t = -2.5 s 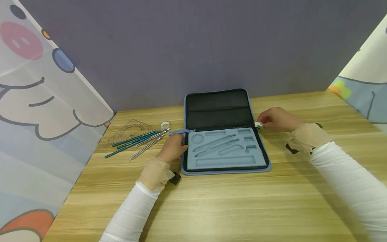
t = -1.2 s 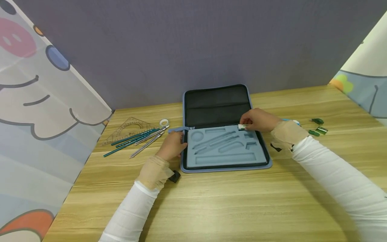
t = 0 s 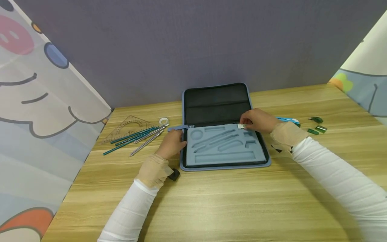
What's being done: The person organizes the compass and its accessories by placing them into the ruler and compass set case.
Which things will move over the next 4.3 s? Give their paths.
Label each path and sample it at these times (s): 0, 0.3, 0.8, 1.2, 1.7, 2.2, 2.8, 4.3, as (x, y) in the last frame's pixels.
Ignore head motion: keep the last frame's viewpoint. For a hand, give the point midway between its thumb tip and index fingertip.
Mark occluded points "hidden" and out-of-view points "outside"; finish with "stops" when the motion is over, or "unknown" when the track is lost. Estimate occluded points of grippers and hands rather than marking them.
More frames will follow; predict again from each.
right hand: (245, 128) (245, 128) (244, 127) (245, 127) (245, 127) (244, 127) (244, 128) (261, 124)

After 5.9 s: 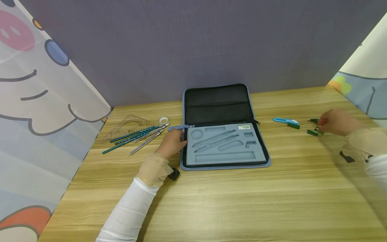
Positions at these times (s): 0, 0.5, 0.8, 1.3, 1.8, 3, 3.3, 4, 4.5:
green pencil sharpener: (319, 131) (313, 130) (309, 129) (304, 128) (276, 130) (247, 134) stops

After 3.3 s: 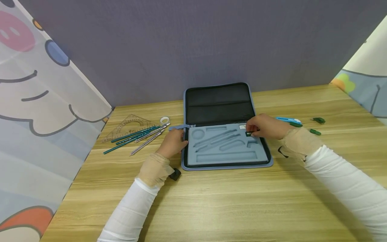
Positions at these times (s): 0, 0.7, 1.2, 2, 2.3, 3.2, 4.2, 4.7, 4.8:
right hand: (251, 136) (251, 136) (251, 136) (250, 136) (251, 135) (251, 136) (298, 131) (313, 131) (315, 131)

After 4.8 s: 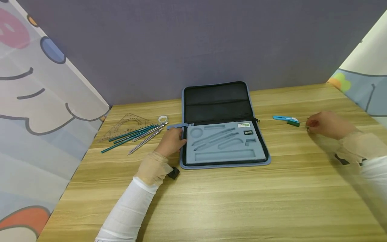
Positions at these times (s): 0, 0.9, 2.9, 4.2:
dark green angled compass attachment: hidden hidden (312, 118) (260, 129)
right hand: (312, 130) (307, 130) (323, 118) (265, 130)

